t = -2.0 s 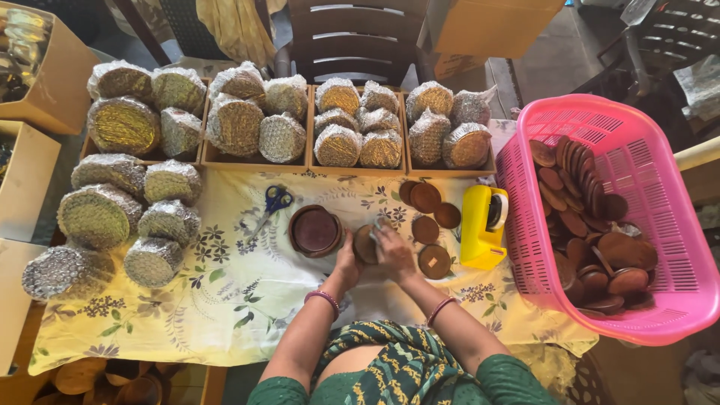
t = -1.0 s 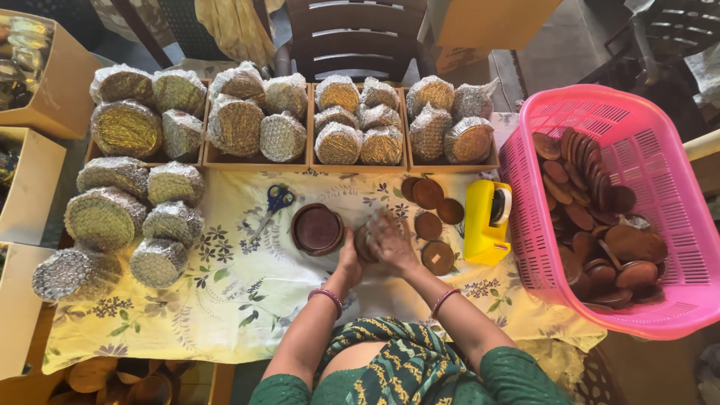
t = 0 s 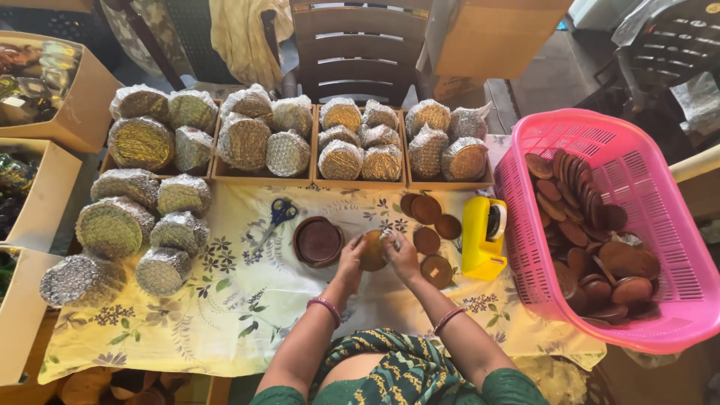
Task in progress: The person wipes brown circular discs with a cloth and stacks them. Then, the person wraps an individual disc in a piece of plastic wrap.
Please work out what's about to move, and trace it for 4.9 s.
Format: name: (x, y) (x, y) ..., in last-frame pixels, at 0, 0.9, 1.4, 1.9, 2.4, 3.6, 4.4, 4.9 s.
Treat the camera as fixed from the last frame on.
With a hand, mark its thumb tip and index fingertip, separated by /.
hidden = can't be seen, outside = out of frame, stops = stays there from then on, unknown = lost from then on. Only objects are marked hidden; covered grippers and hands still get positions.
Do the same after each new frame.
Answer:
pale green patterned cloth: (388, 236) (385, 237) (369, 244) (376, 235) (377, 238) (367, 246) (360, 250) (373, 246)
left hand: (364, 238)/(369, 233) (353, 235)/(371, 237) (354, 238)/(368, 241) (355, 239)/(365, 234) (352, 240)/(364, 238) (347, 241)/(363, 242) stops
right hand: (384, 240)/(383, 237) (378, 255)/(378, 238) (371, 270)/(360, 253) (379, 244)/(374, 233) (375, 257)/(369, 241) (371, 258)/(368, 242) (363, 275)/(357, 263) (372, 262)/(371, 245)

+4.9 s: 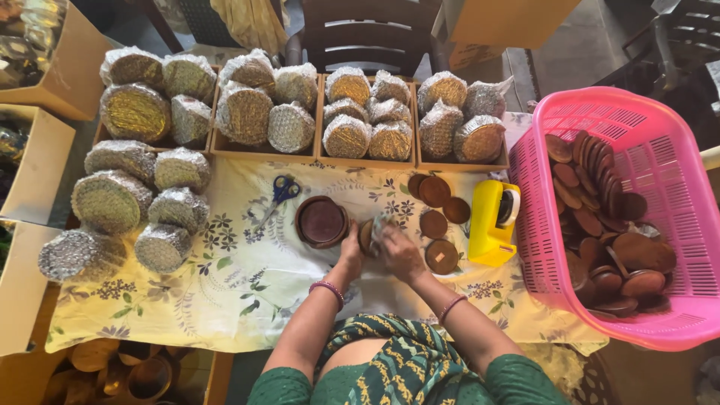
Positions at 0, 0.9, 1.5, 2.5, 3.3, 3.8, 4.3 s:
brown wooden disc: (370, 236) (375, 229) (378, 224) hidden (318, 213) (321, 211) (325, 201)
pale green patterned cloth: (380, 227) (371, 224) (372, 223) (389, 207) (394, 223) (461, 194) (460, 187)
left hand: (352, 220)/(370, 224) (354, 219)/(369, 222) (354, 213)/(371, 219) (378, 215)/(380, 200) (351, 231)/(329, 196) (354, 229)/(336, 196) (395, 278)/(399, 250)
right hand: (379, 243)/(378, 227) (365, 257)/(365, 225) (366, 262)/(366, 230) (386, 228)/(392, 210) (395, 226)/(394, 214) (440, 210)/(452, 195) (424, 274)/(435, 250)

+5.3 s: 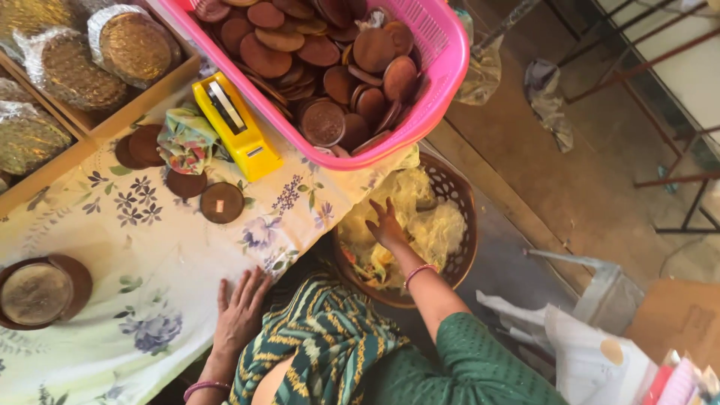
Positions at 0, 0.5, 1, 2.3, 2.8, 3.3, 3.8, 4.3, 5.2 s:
round wooden disc holder: (43, 292) (43, 292) (43, 292) (43, 292) (43, 292) (43, 292) (43, 292) (43, 292) (120, 243)
pale green patterned cloth: (188, 139) (188, 139) (188, 139) (188, 139) (188, 139) (188, 139) (188, 139) (189, 137) (113, 226)
clear plastic wrap piece: hidden hidden hidden (306, 227) outside outside outside outside outside
left hand: (255, 308)/(262, 274) (333, 260)/(326, 247) (359, 246)/(354, 236) (271, 222)/(265, 202) (152, 260)/(143, 256) (66, 297)/(39, 290) (152, 286)/(118, 259) (21, 300)/(8, 319) (149, 270)/(78, 230)
right hand: (368, 223)/(373, 200) (380, 224)/(385, 228) (386, 236)/(385, 215) (347, 220)/(348, 215) (245, 220)/(248, 207) (144, 215)/(129, 206) (169, 242)/(144, 231) (187, 155)/(171, 137) (122, 256)/(101, 243)

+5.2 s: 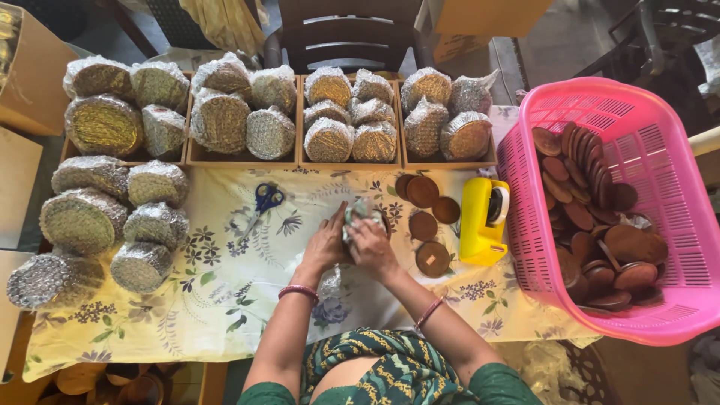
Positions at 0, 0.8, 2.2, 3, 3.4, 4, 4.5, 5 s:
pale green patterned cloth: (360, 215) (359, 224) (359, 209) (362, 220) (383, 220) (360, 233) (376, 204) (387, 216)
left hand: (355, 262)/(345, 203) (354, 256)/(342, 207) (362, 254)/(340, 206) (358, 251)/(341, 207) (366, 254)/(341, 207) (340, 241)/(334, 202) (369, 257)/(345, 208) (366, 255)/(343, 206)
right hand: (354, 241)/(352, 223) (357, 249)/(349, 240) (357, 231)/(354, 208) (354, 242)/(351, 228) (362, 248)/(377, 222) (356, 261)/(355, 246) (370, 220)/(366, 205) (377, 245)/(400, 222)

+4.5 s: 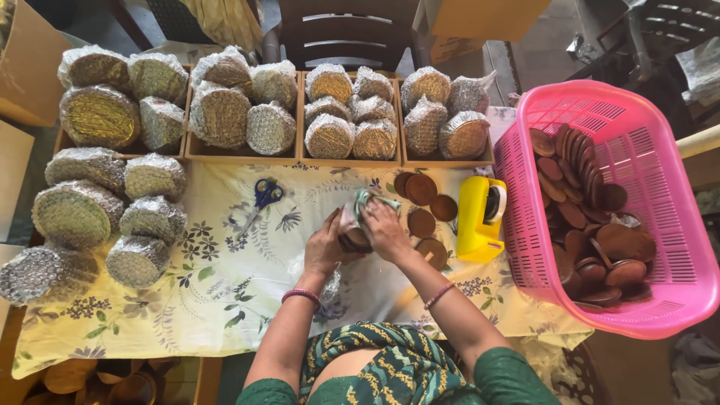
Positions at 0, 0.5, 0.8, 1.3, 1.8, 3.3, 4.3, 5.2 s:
pale green patterned cloth: (371, 206) (382, 219) (377, 215) (374, 212) (349, 203) (342, 213) (363, 212) (382, 236)
clear plastic wrap piece: (315, 278) (315, 278) (315, 278) (315, 278) (315, 278) (315, 278) (315, 278) (282, 211)
left hand: (364, 259)/(341, 210) (361, 257)/(339, 208) (360, 257)/(339, 209) (359, 254)/(331, 208) (364, 259)/(326, 212) (357, 258)/(324, 214) (359, 257)/(342, 218) (298, 200)/(262, 180)
right hand: (366, 222)/(362, 207) (372, 247)/(394, 224) (376, 234)/(394, 216) (369, 232)/(383, 215) (347, 212)/(350, 196) (336, 224)/(338, 195) (371, 209)/(371, 202) (391, 263)/(387, 249)

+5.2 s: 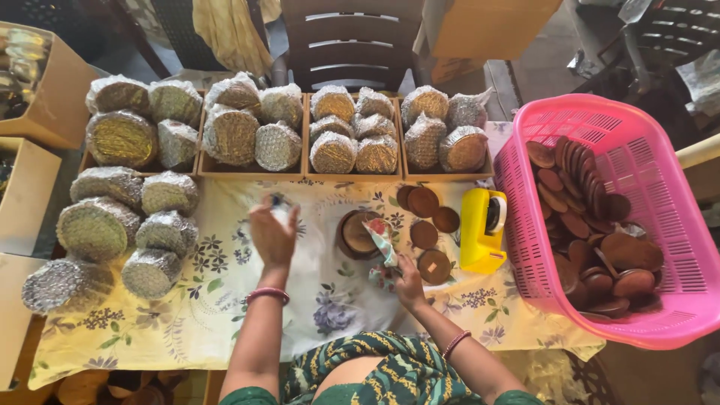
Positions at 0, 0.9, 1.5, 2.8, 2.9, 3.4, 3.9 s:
pale green patterned cloth: (382, 244) (377, 241) (358, 212) (358, 247) (368, 243) (352, 200) (385, 226)
clear plastic wrap piece: (282, 217) (258, 227) (265, 244) (256, 239) stops
blue-handled scissors: (276, 202) (277, 214) (254, 221) stops
left hand: (300, 209)/(265, 189) (276, 222)/(259, 219) (272, 233)/(256, 233) (352, 263)/(332, 210) (352, 254)/(337, 210) (359, 259)/(341, 214) (379, 272)/(366, 214)
right hand: (392, 271)/(388, 257) (389, 270)/(382, 256) (371, 230)/(361, 214) (369, 263)/(361, 260) (380, 253)/(376, 253) (366, 225)/(362, 206) (394, 244)/(389, 240)

